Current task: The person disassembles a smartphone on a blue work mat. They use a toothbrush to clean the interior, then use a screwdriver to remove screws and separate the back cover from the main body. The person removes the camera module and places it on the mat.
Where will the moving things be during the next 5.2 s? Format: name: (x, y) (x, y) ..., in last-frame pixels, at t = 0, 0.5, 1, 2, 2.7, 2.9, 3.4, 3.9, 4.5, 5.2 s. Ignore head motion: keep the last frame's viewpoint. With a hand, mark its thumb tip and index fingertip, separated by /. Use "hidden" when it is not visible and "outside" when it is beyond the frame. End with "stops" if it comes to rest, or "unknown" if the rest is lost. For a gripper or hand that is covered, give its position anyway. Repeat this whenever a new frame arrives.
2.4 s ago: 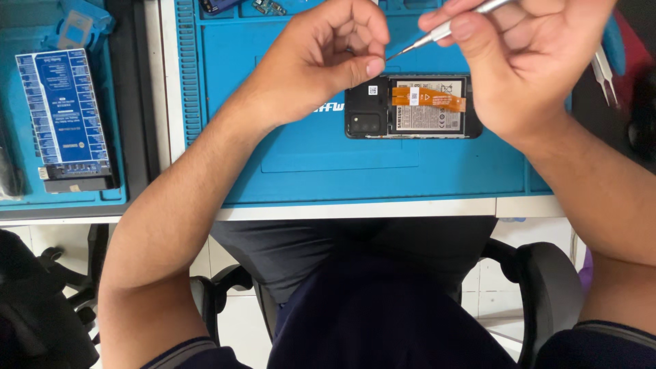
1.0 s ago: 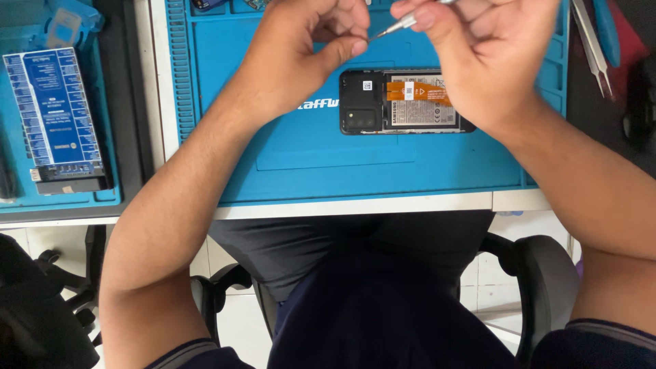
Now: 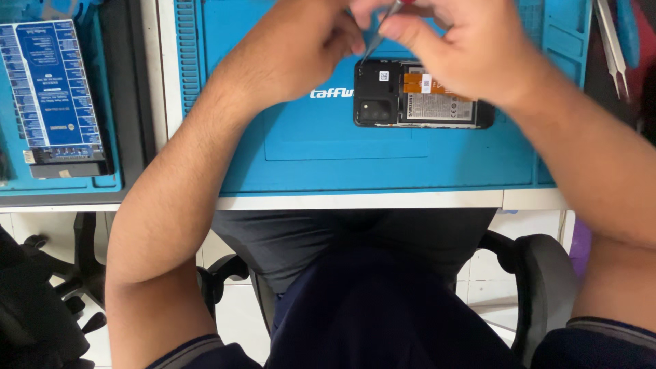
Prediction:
silver screwdriver with red cap: (383, 25) (376, 19) (367, 13) (376, 27) (364, 27) (366, 21) (373, 15) outside (409, 12) (403, 26)

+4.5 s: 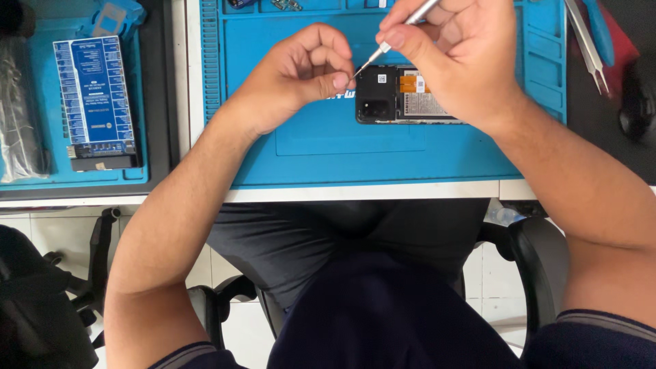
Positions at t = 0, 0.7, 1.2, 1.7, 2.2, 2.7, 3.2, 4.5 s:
silver screwdriver with red cap: (405, 27) (401, 39) (387, 66) (378, 88) (378, 96) (370, 112) (369, 102) hidden
left hand: (346, 80)/(347, 61) (358, 95)/(358, 76) (355, 109)/(369, 90) (345, 104)/(368, 81) (342, 75)/(351, 69) (333, 66)/(341, 62) (329, 26)/(341, 18) outside
right hand: (396, 34)/(402, 25) (384, 52)/(391, 37) (371, 84)/(375, 39) (376, 99)/(359, 70) (376, 114)/(362, 89) (371, 124)/(356, 110) (361, 116)/(352, 95) (349, 91)/(363, 67)

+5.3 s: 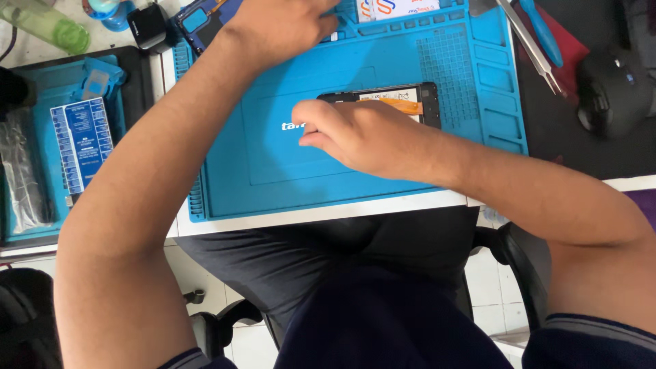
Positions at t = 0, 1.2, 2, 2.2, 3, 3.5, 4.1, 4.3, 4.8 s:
silver screwdriver with red cap: hidden hidden (341, 99) (378, 72) (385, 72) (385, 74) (374, 91) (373, 97) (358, 107)
left hand: (314, 34)/(318, 27) (273, 53)/(275, 40) (315, 111)/(315, 89) (328, 123)/(326, 103) (333, 118)/(325, 102) (334, 123)/(325, 103) (350, 133)/(347, 110) (349, 138)/(355, 110) (336, 136)/(345, 112)
right hand: (305, 147)/(304, 116) (324, 137)/(297, 123) (331, 110)/(332, 77) (369, 78)/(385, 40) (368, 81)/(399, 40) (367, 83)/(398, 46) (356, 108)/(366, 66) (357, 115)/(362, 73) (342, 129)/(344, 90)

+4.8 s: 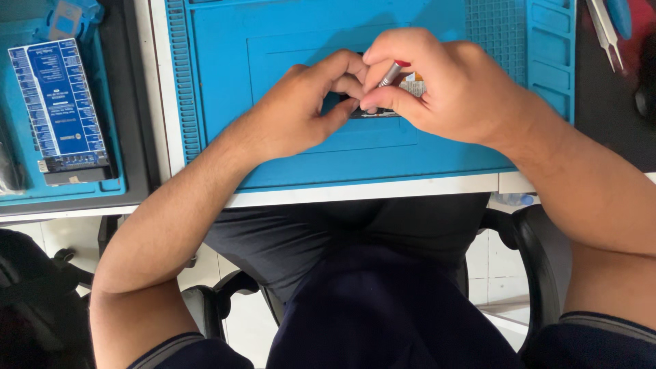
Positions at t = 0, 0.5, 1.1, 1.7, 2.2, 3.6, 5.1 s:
silver screwdriver with red cap: (388, 77) (379, 93) (373, 102) (367, 111) (370, 99) hidden hidden
left hand: (354, 109)/(367, 80) (358, 109)/(370, 79) (344, 95)/(356, 76) (332, 79)/(344, 69) (333, 80)/(345, 69) (367, 5)/outside (326, 41)/(329, 14)
right hand: (364, 103)/(375, 55) (359, 119)/(361, 82) (371, 114)/(351, 84) (370, 119)/(340, 104) (360, 114)/(347, 94) (379, 144)/(343, 137) (377, 151)/(351, 139)

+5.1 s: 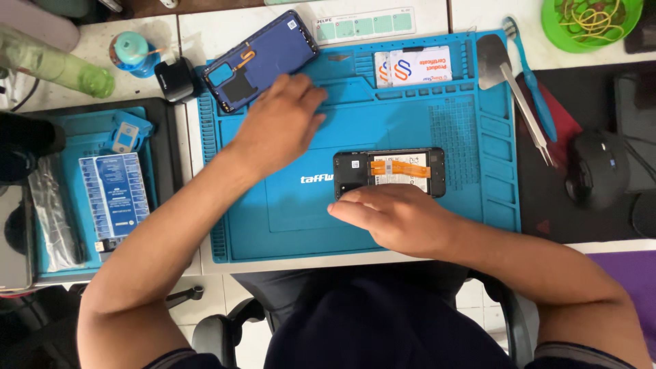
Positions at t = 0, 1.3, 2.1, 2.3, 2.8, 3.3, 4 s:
dark blue phone back cover: (260, 59) (260, 59) (273, 63) (267, 66) (398, 71) (391, 75) (391, 75)
left hand: (317, 123)/(320, 103) (351, 114)/(356, 102) (277, 95)/(256, 33) (266, 98)/(249, 26) (379, 95)/(399, 25) (241, 37)/(231, 41) (238, 60)/(243, 56)
right hand: (359, 216)/(335, 206) (354, 202)/(338, 189) (353, 206)/(341, 191) (346, 208)/(342, 184) (357, 203)/(339, 190) (347, 208)/(330, 199) (343, 208)/(333, 199)

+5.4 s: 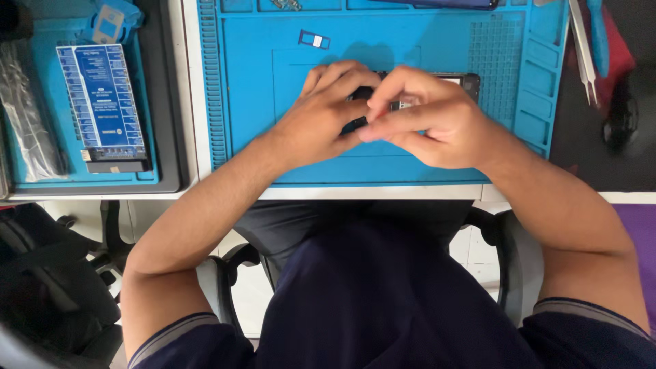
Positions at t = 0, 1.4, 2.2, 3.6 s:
silver screwdriver with red cap: (395, 107) (423, 32) (400, 54) (406, 53)
left hand: (366, 136)/(376, 116) (305, 38)/(299, 26) (337, 37)/(345, 17) (373, 86)/(382, 72)
right hand: (378, 137)/(365, 133) (418, 39)/(435, 7) (383, 66)/(388, 34) (410, 52)/(404, 28)

